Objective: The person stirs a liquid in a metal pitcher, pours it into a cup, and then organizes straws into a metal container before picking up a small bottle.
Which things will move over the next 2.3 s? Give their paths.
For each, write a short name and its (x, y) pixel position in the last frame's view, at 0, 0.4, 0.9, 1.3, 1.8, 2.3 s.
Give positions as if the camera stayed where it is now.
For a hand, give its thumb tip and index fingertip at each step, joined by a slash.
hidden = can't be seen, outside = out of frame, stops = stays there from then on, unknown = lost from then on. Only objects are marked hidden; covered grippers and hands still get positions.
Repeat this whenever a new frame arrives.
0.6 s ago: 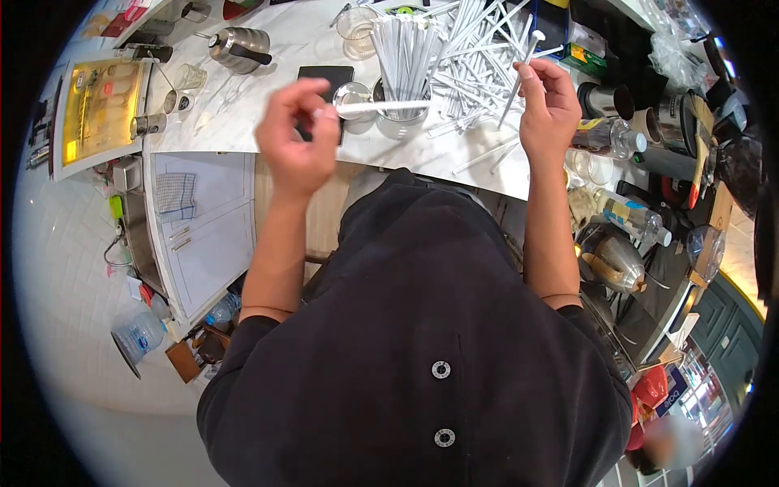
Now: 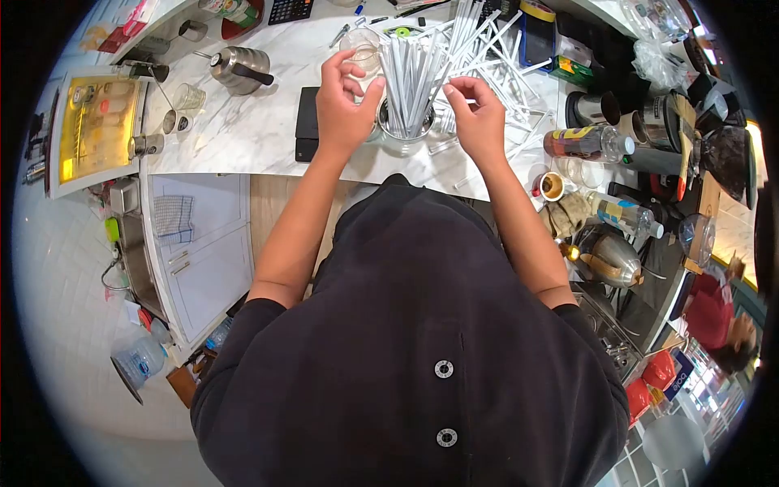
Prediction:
left hand: (382, 82)/(357, 51) (391, 67)/(377, 30) (405, 98)/(394, 67) (406, 109)/(380, 66) (498, 153)/(503, 138) (476, 160)/(478, 147)
right hand: (445, 88)/(449, 83) (428, 41)/(428, 22) (427, 68)/(440, 42) (518, 98)/(522, 87) (611, 133)/(621, 132) (624, 146)/(627, 136)

